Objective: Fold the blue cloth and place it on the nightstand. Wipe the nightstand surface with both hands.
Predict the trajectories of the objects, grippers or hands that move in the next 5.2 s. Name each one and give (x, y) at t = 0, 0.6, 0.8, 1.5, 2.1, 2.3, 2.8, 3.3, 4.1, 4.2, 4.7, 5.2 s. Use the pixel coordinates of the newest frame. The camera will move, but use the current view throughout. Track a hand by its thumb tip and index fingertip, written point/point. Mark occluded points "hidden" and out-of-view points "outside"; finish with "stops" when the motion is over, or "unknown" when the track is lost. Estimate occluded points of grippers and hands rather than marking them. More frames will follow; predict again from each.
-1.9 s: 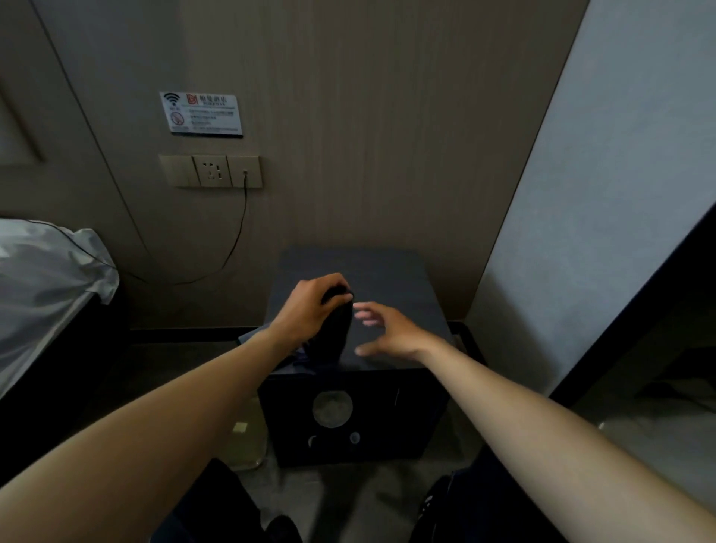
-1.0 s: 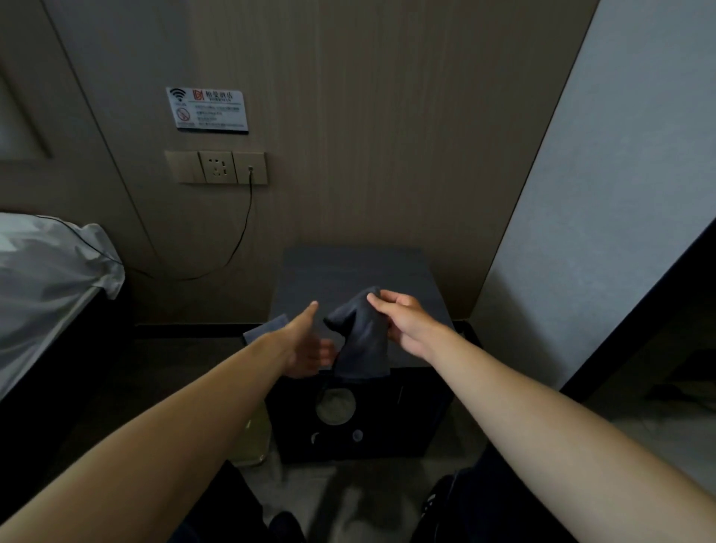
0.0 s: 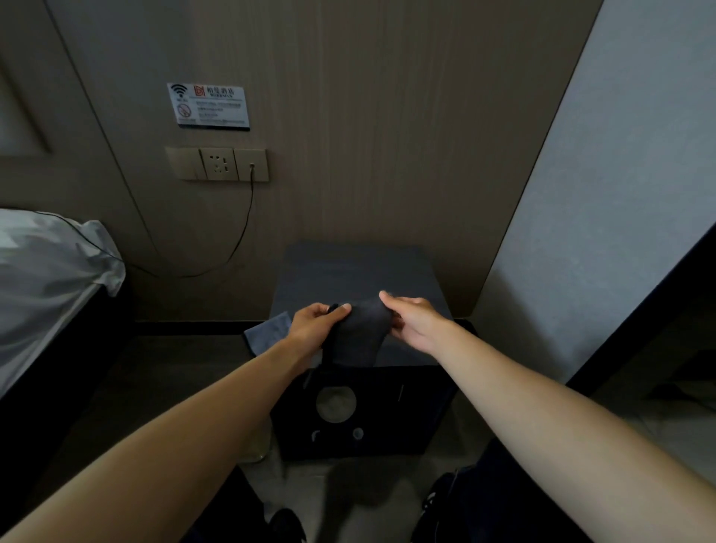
dark grey cloth with black trim: (359, 331) (371, 333) (372, 337) (374, 329) (393, 333) (397, 311) (409, 277) (412, 265) (400, 258) (404, 254) (411, 260) (411, 260)
left hand: (350, 306)/(339, 317) (353, 331)/(350, 303) (349, 323)/(347, 316) (358, 316)/(352, 305) (382, 322)/(370, 313) (386, 310)/(368, 290) (396, 272)/(399, 258) (399, 259)/(401, 249) (397, 266)/(392, 250) (393, 267)/(389, 251) (319, 310)/(318, 289) (281, 344)/(277, 318)
right hand: (377, 297)/(378, 301) (389, 314)/(387, 300) (390, 308)/(391, 310) (392, 315)/(390, 303) (405, 306)/(410, 301) (412, 298)/(418, 283) (423, 270)/(420, 257) (423, 257)/(423, 248) (405, 254)/(407, 241) (393, 256)/(393, 247) (316, 298)/(316, 294) (288, 342)/(279, 312)

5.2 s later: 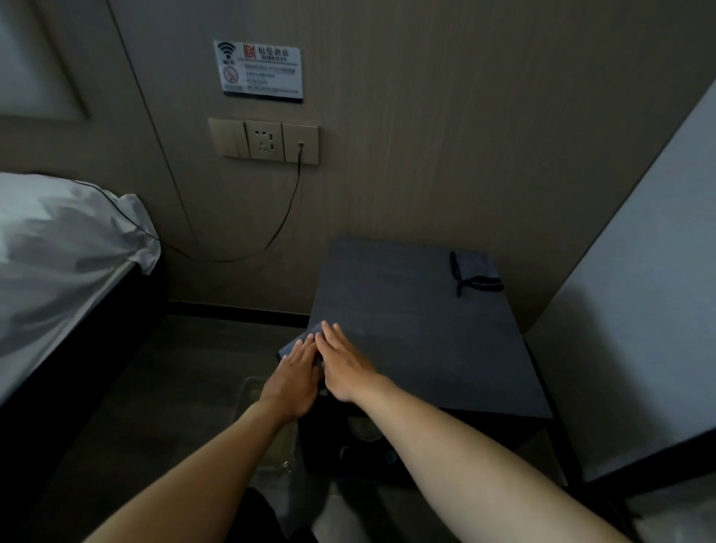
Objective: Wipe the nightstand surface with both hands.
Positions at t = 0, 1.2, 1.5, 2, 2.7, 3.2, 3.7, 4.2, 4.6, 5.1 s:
blue and grey two-sided cloth: (304, 353) (440, 366) (509, 370) (517, 337) (371, 314) (332, 306) (421, 301) (504, 323) (525, 370) (473, 390)
left hand: (321, 366)/(319, 333) (444, 379)/(434, 345) (505, 385)/(494, 350) (513, 348)/(506, 319) (370, 336)/(369, 297) (333, 325)/(330, 288) (420, 320)/(417, 286) (494, 347)/(495, 306) (514, 397)/(516, 350) (464, 413)/(468, 368)
right hand: (330, 364)/(321, 326) (446, 375)/(453, 349) (510, 382)/(517, 357) (517, 347)/(524, 324) (377, 318)/(380, 295) (338, 310)/(340, 287) (421, 316)/(427, 286) (500, 349)/(505, 308) (520, 396)/(528, 353) (464, 415)/(476, 369)

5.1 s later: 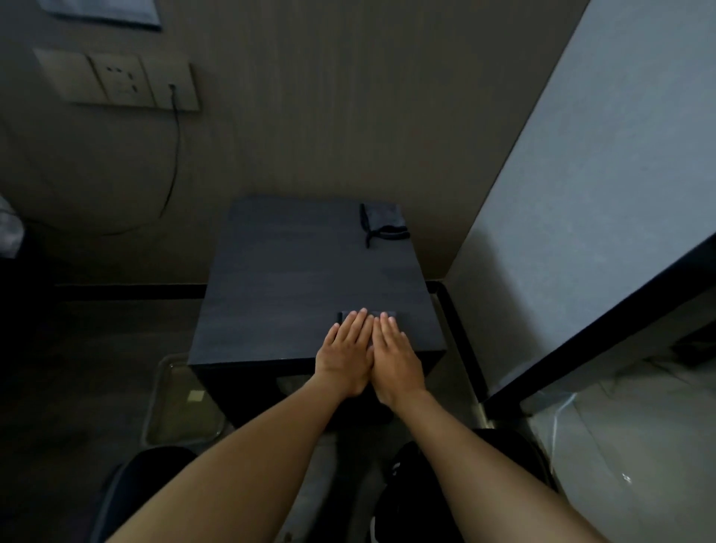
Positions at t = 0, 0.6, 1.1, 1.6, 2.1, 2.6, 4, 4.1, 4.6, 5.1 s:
blue and grey two-sided cloth: (369, 334) (223, 329) (237, 276) (248, 209) (270, 205) (286, 250) (326, 280) (326, 265) (333, 212) (337, 211)
left hand: (370, 356)/(372, 314) (230, 351)/(223, 304) (242, 300)/(235, 255) (251, 226)/(249, 194) (271, 207)/(265, 189) (287, 254)/(280, 231) (327, 284)/(319, 259) (327, 271)/(320, 246) (332, 216)/(325, 198) (336, 216)/(329, 198)
right hand: (369, 358)/(378, 314) (229, 334)/(235, 301) (242, 280)/(246, 254) (254, 218)/(257, 192) (273, 203)/(279, 189) (290, 252)/(298, 233) (331, 283)/(339, 261) (331, 268)/(338, 247) (334, 214)/(341, 200) (339, 213)/(346, 200)

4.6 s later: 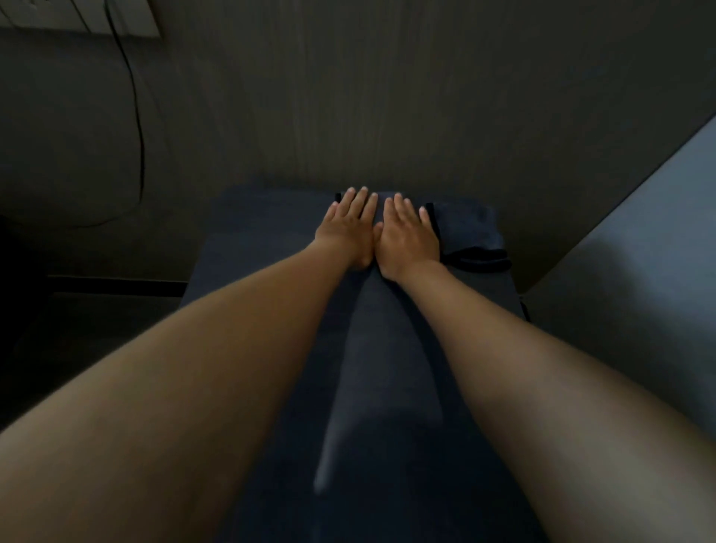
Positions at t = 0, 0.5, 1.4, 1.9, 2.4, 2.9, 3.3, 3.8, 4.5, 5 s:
dark grey cloth with black trim: (468, 234) (468, 234) (468, 234) (468, 234) (468, 234) (467, 225) (406, 226) (393, 225) (400, 234) (460, 220)
blue and grey two-sided cloth: (380, 216) (387, 215) (454, 447) (509, 472) (508, 399) (490, 296) (468, 253) (449, 205) (467, 311) (472, 357)
left hand: (378, 223)/(370, 192) (385, 224)/(376, 192) (457, 469)/(439, 400) (514, 491)/(510, 421) (468, 372)/(476, 353) (461, 259)/(462, 234) (404, 259)/(404, 235) (399, 254)/(392, 252) (399, 284)/(401, 245) (465, 256)/(462, 228)
right hand: (382, 222)/(394, 197) (390, 221)/(403, 197) (463, 480)/(479, 418) (512, 498)/(533, 429) (472, 399)/(498, 352) (469, 298)/(493, 265) (452, 252)/(473, 225) (435, 204)/(451, 182) (447, 317)/(472, 281) (454, 359)/(475, 312)

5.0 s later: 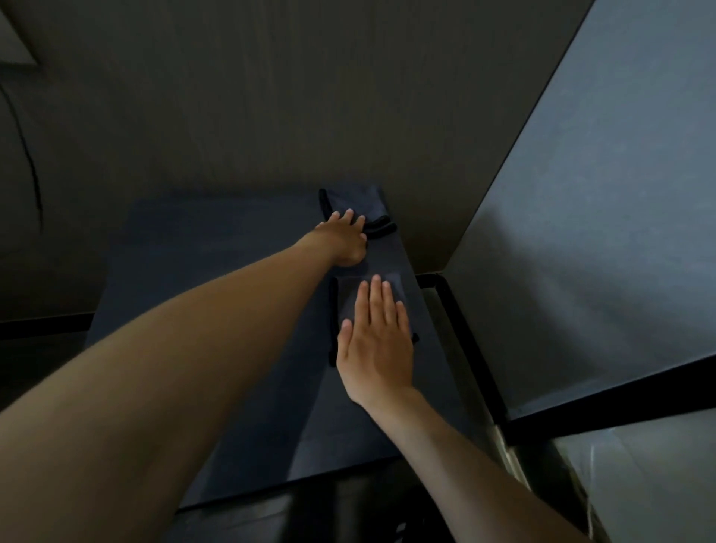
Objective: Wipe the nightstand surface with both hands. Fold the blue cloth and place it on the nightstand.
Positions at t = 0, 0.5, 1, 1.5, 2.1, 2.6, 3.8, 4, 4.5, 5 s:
blue and grey two-sided cloth: (369, 315) (376, 273) (376, 259) (385, 312) (394, 431) outside (273, 535) (265, 539) (265, 511) outside
left hand: (363, 236)/(360, 214) (367, 224)/(363, 210) (354, 242)/(352, 228) (361, 312)/(361, 288) (366, 442)/(365, 421) (322, 499)/(289, 512) outside/(153, 463) outside/(116, 476) (122, 486)/(122, 489) outside
right hand: (351, 317)/(369, 278) (355, 273)/(375, 244) (360, 261)/(376, 233) (367, 317)/(383, 281) (360, 464)/(386, 396) (368, 483)/(348, 487) (378, 389)/(349, 422) (344, 480)/(384, 367) (398, 477)/(389, 472) outside/(242, 473)

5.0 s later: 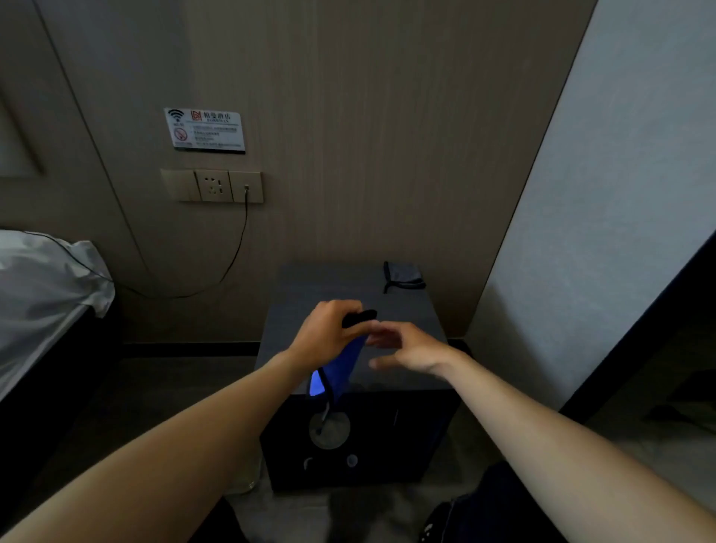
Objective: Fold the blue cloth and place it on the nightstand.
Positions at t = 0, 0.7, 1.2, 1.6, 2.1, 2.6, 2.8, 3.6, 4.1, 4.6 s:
blue and grey two-sided cloth: (340, 360) (360, 366) (364, 361) (372, 359) (368, 358) (368, 344) (378, 335) (409, 306) (409, 299) (410, 294)
left hand: (376, 321)/(353, 330) (332, 306)/(319, 313) (354, 321)/(346, 324) (354, 347)/(349, 330) (342, 339)/(342, 344) (350, 325)/(342, 318) (361, 334)/(347, 315) (395, 304)/(387, 288) (397, 293)/(400, 291) (406, 304)/(402, 288)
right hand: (367, 363)/(364, 335) (365, 356)/(367, 356) (376, 325)/(374, 328) (391, 332)/(394, 319) (390, 335)/(391, 335) (383, 337)/(389, 323) (394, 328)/(399, 313) (423, 302)/(425, 295) (419, 289)/(423, 282) (411, 307)/(415, 290)

